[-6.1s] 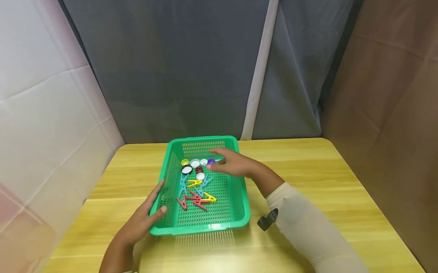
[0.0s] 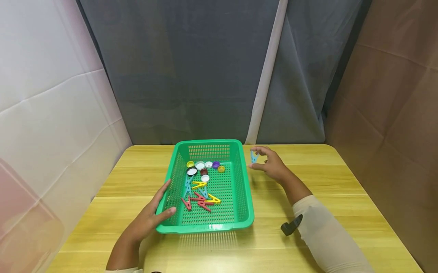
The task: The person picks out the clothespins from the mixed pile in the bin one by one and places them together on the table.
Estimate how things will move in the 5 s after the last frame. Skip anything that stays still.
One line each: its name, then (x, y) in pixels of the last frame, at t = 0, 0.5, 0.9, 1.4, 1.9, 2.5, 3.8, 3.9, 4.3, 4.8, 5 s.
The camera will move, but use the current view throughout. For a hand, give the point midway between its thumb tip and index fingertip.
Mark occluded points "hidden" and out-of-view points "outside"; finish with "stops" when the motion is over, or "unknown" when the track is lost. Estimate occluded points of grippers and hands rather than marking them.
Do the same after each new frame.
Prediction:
light blue clothespin: (254, 158) (257, 162) (255, 172) (253, 179) stops
right hand: (241, 157) (243, 162) (241, 171) (240, 179) (240, 181) (240, 181) (245, 167) (246, 163) (240, 151) (223, 146) (212, 151)

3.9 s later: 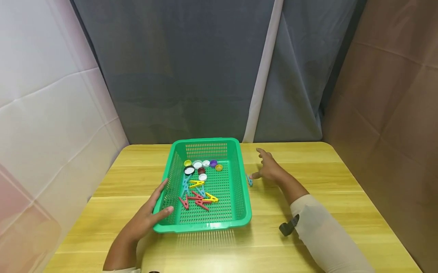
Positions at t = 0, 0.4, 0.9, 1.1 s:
right hand: (243, 161) (238, 149) (220, 145) (210, 150)

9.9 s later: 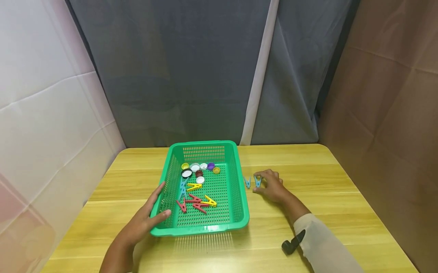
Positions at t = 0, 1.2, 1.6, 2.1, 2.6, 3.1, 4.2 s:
right hand: (244, 181) (245, 181) (246, 181) (246, 177) (238, 161) (220, 156) (176, 191)

